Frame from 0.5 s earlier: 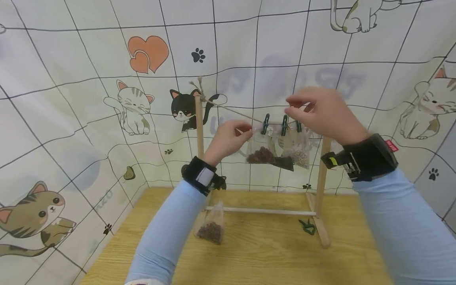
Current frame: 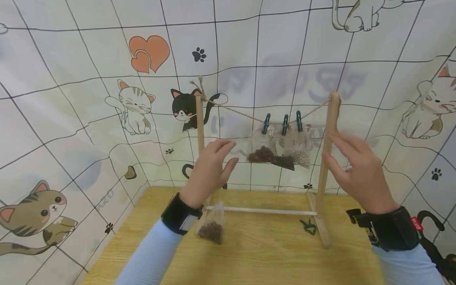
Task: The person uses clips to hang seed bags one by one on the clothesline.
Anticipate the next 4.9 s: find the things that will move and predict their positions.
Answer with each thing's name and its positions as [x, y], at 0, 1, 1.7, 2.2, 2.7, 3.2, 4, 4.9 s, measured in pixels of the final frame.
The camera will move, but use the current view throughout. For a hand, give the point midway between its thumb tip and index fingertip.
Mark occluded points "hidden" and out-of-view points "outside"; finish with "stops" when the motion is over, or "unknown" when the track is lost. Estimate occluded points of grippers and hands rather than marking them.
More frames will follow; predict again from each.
dark green plastic clip: [309, 227] [309, 227] [309, 227] [309, 227] [309, 227] [306, 231] [278, 215] [265, 220]
left hand: [240, 151] [238, 202] [239, 216] [258, 224] [274, 230] [272, 229] [272, 222] [271, 224]
right hand: [330, 146] [305, 206] [302, 217] [309, 226] [307, 226] [311, 236] [280, 216] [273, 221]

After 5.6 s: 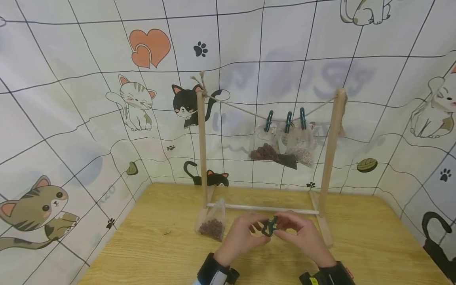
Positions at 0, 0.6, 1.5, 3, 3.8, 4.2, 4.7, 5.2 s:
clear bag of reddish-brown seeds: [212, 222] [222, 230] [221, 223] [226, 182] [232, 138] stops
dark green plastic clip: [270, 226] [276, 229] [275, 231] [267, 154] [245, 105] [238, 110] stops
left hand: [273, 229] [230, 206] [225, 210] [230, 162] [235, 118] stops
right hand: [277, 224] [281, 225] [283, 226] [279, 154] [255, 96] [246, 100] stops

